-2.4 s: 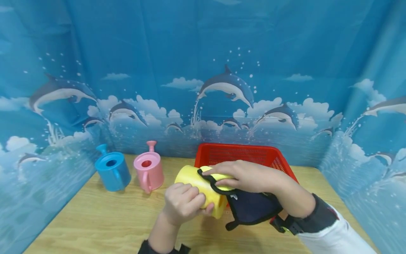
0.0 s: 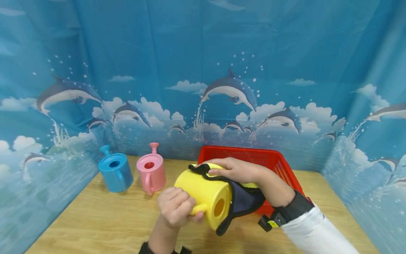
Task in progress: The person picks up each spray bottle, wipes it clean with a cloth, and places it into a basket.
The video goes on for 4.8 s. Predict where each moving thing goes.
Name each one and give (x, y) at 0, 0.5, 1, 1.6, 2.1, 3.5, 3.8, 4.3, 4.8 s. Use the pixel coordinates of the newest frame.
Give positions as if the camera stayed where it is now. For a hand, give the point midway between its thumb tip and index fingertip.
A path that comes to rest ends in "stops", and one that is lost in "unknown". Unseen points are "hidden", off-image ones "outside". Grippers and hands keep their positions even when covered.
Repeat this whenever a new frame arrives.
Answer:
yellow watering can: (204, 195) (205, 194) (206, 198) (196, 192) (197, 191) (203, 192) (200, 191) (199, 184) (207, 173)
yellow and black cloth: (241, 195) (248, 199) (252, 207) (246, 206) (251, 208) (259, 182) (265, 182) (291, 189) (295, 198)
left hand: (196, 209) (190, 205) (193, 210) (179, 201) (180, 200) (183, 197) (180, 190) (176, 179) (184, 162)
right hand: (202, 172) (217, 176) (213, 184) (211, 186) (219, 189) (252, 145) (268, 147) (303, 158) (310, 169)

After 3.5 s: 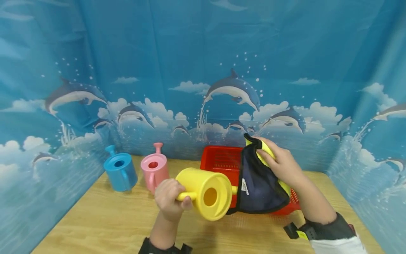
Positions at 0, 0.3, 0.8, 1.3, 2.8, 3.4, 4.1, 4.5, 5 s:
yellow watering can: (205, 192) (203, 190) (201, 184) (210, 173) (221, 165) (226, 170) (224, 175) stops
yellow and black cloth: (261, 182) (268, 182) (294, 189) (299, 199) (298, 201) stops
left hand: (186, 196) (183, 189) (178, 178) (187, 162) (226, 173) (232, 182) (228, 191) (224, 194) (222, 194)
right hand: (255, 145) (271, 147) (307, 158) (314, 169) (310, 174) (309, 174) stops

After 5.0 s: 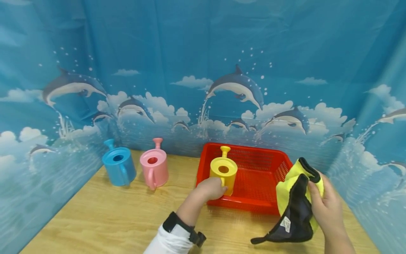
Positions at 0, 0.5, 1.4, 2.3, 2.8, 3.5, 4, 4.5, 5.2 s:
pink watering can: (154, 168) (154, 168) (154, 168) (154, 168) (154, 168) (155, 168) (155, 169) (152, 166) (148, 162)
left hand: (222, 192) (222, 193) (184, 163) (152, 164) (154, 159) (149, 172) (149, 170) unknown

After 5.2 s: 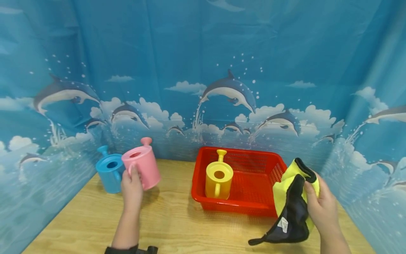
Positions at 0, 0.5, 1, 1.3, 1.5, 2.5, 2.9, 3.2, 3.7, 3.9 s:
pink watering can: (142, 167) (147, 163) (161, 163) (170, 164) (177, 166) (210, 181) (216, 185) (225, 186) (229, 191) (227, 191)
yellow and black cloth: (294, 202) (294, 203) (294, 203) (295, 203) (295, 203) (295, 202) (294, 187) (285, 177) (250, 187) (242, 179)
left hand: (134, 168) (138, 166) (148, 168) (155, 168) (162, 171) (189, 185) (196, 183) (206, 182) (210, 185) (209, 186)
right hand: (306, 176) (306, 176) (307, 176) (307, 176) (307, 176) (309, 176) (313, 161) (309, 156) (255, 171) (236, 178)

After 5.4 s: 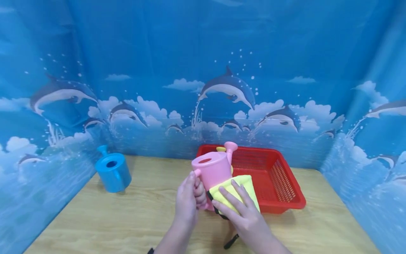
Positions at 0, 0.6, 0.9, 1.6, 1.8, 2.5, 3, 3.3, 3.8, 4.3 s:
pink watering can: (214, 176) (212, 181) (211, 182) (215, 178) (214, 176) (209, 178) (215, 178) (214, 177) (214, 186) (210, 176)
yellow and black cloth: (233, 195) (233, 183) (231, 180) (234, 197) (233, 193) (228, 178) (234, 197) (234, 190) (230, 173) (231, 190)
left hand: (196, 180) (204, 186) (203, 186) (195, 182) (196, 182) (198, 183) (192, 182) (194, 184) (196, 184) (188, 181)
right hand: (221, 206) (219, 193) (216, 190) (218, 211) (217, 207) (215, 188) (219, 212) (219, 202) (217, 181) (219, 205)

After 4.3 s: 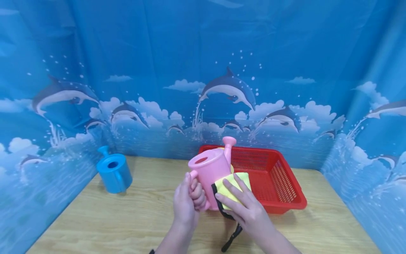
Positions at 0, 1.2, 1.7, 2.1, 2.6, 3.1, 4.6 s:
yellow and black cloth: (232, 190) (228, 174) (231, 185) (236, 191) (234, 180) (235, 187) (243, 188)
right hand: (220, 205) (217, 180) (221, 193) (228, 199) (227, 174) (227, 180) (235, 166)

